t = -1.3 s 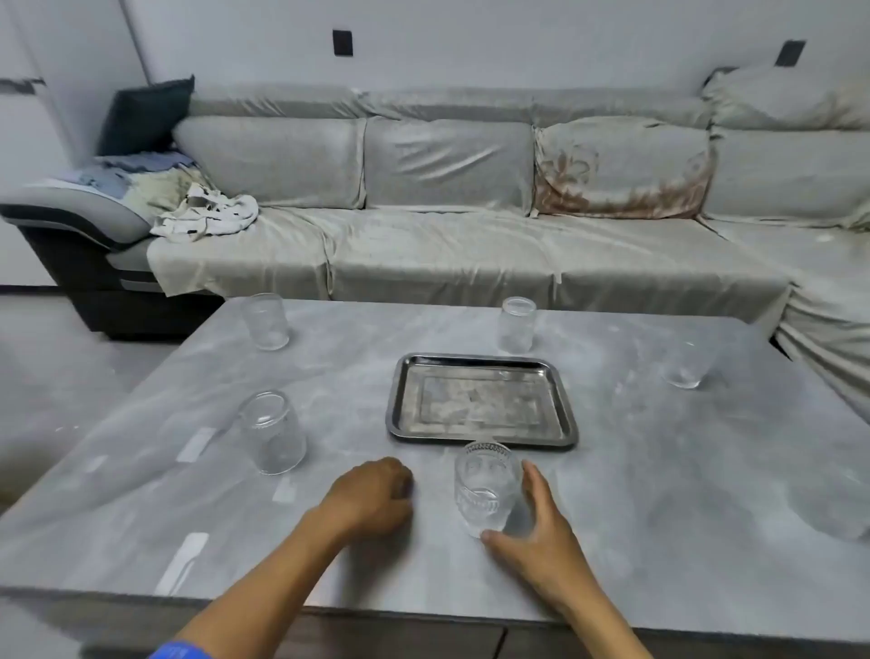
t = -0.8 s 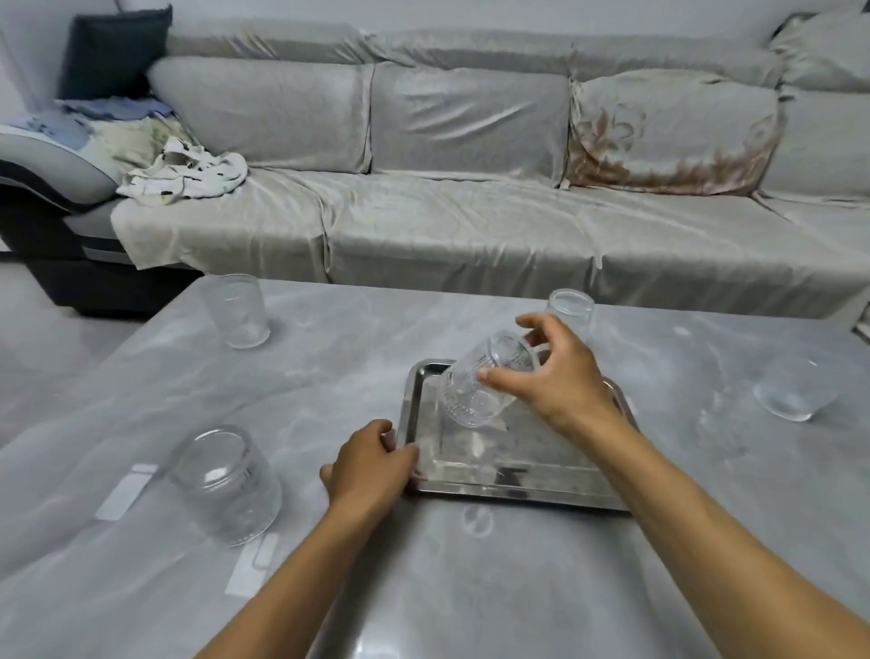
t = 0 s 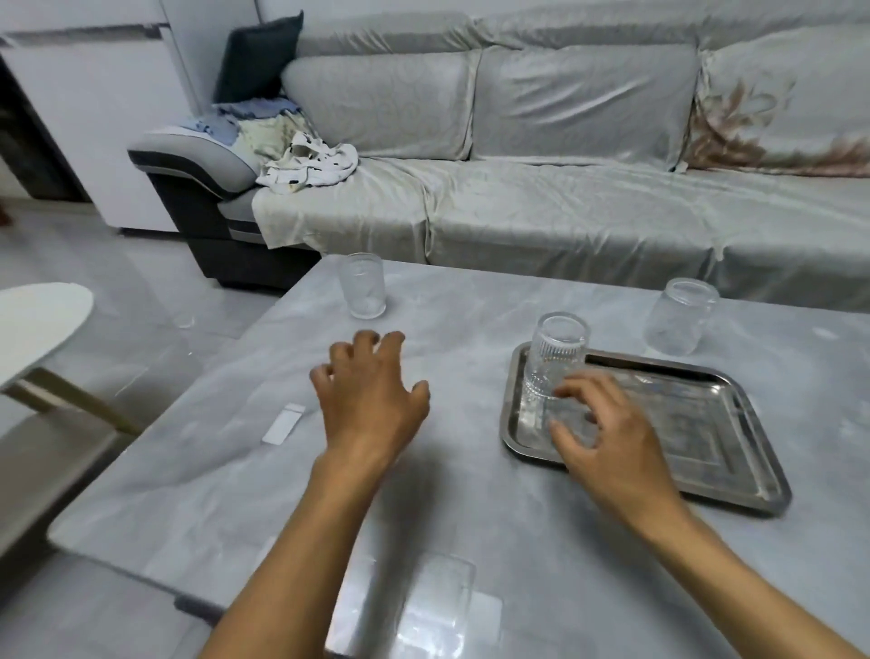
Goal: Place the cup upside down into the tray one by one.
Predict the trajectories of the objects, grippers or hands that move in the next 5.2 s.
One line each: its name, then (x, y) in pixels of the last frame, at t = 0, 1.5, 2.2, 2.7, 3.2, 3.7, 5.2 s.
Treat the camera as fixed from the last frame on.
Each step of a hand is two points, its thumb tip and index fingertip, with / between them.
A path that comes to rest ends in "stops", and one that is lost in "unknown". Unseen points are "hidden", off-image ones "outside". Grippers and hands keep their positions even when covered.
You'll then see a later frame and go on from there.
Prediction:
clear ribbed glass cup: (681, 317) (681, 317) (681, 317) (731, 312) (684, 375) stops
left hand: (417, 395)/(393, 350) (513, 422)/(524, 410) (480, 393)/(485, 367) (474, 393)/(479, 372) (547, 465)/(565, 449) (568, 465)/(568, 469) (561, 451)/(556, 429)
right hand: (550, 427)/(551, 401) (592, 382)/(633, 338) (670, 329)/(710, 278) (701, 320)/(756, 282) (664, 383)/(702, 334) (659, 392)/(728, 328) (774, 439)/(861, 377)

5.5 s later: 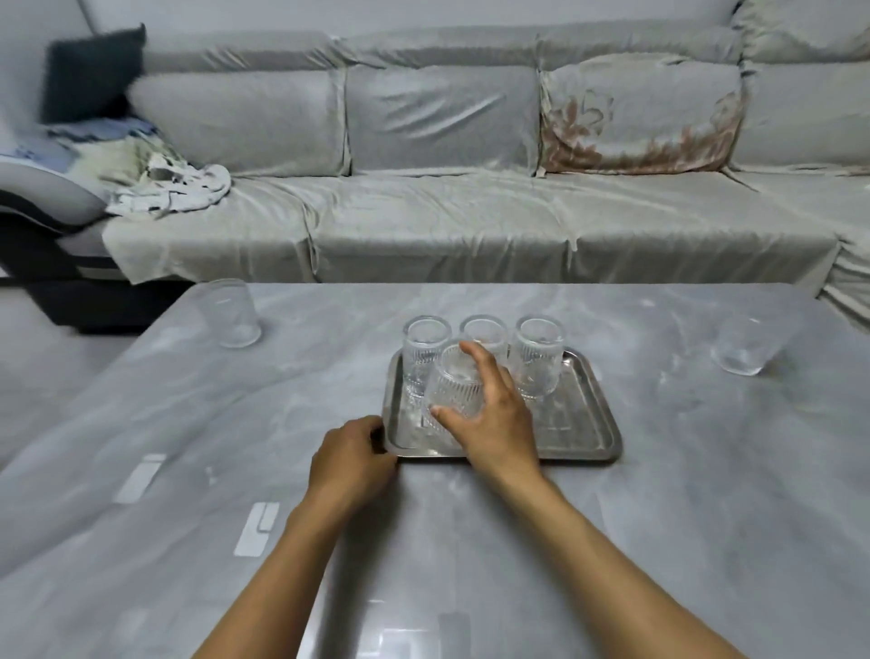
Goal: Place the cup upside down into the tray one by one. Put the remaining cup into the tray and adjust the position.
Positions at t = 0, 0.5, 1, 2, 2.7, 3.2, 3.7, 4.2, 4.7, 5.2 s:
clear ribbed glass cup: (453, 389) (419, 402) (427, 398) stops
clear ribbed glass cup: (750, 341) (750, 341) (750, 341) (756, 354) (682, 366) (669, 344) (510, 385) (487, 399) stops
left hand: (390, 454)/(391, 448) (387, 455)/(394, 444) (542, 450)/(559, 391) (739, 482)/(694, 407) (623, 449)/(635, 408) (569, 434)/(580, 406) (423, 417)/(422, 376) (423, 430)/(414, 369) (391, 406)/(372, 359) (216, 331)/(207, 291)
right hand: (432, 409)/(459, 343) (406, 427)/(420, 356) (569, 383)/(641, 307) (730, 362)/(783, 353) (682, 365)/(757, 327) (655, 347)/(692, 330) (490, 370)/(513, 342) (464, 395)/(489, 358) (409, 454)/(407, 414) (280, 519)/(297, 442)

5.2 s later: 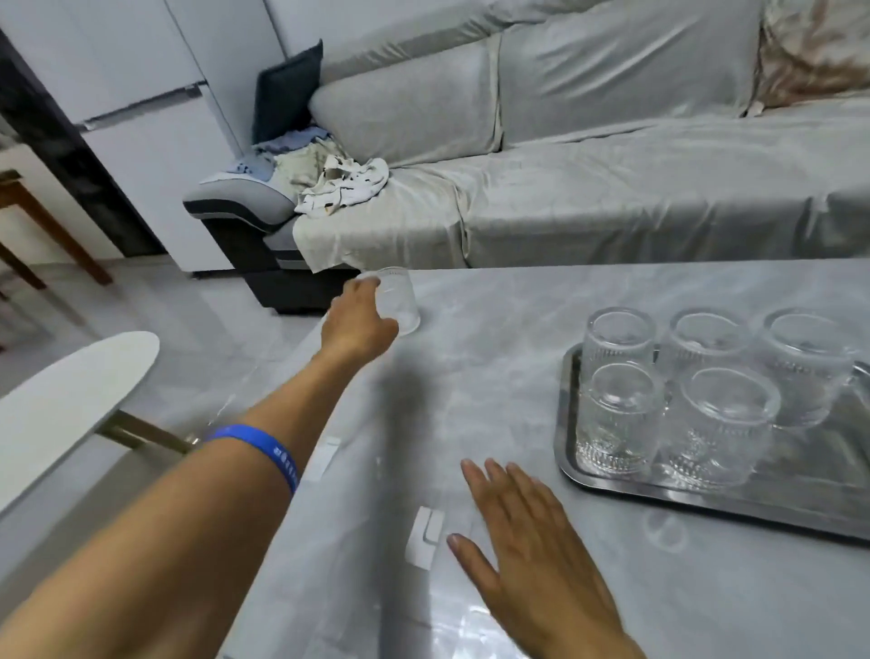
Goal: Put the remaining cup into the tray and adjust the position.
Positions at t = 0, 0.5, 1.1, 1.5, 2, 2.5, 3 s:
clear ribbed glass cup: (394, 302) (412, 317) (816, 407) outside (814, 442) (803, 443) (806, 442)
left hand: (384, 324)/(376, 284) (415, 314)/(407, 317) outside (627, 389)/(657, 377) (606, 411)/(628, 397) (587, 454)/(601, 348) (569, 443)/(590, 351)
right hand: (452, 543)/(467, 454) (456, 529)/(475, 450) outside outside (814, 486)/(855, 381) outside/(830, 351) outside/(841, 359)

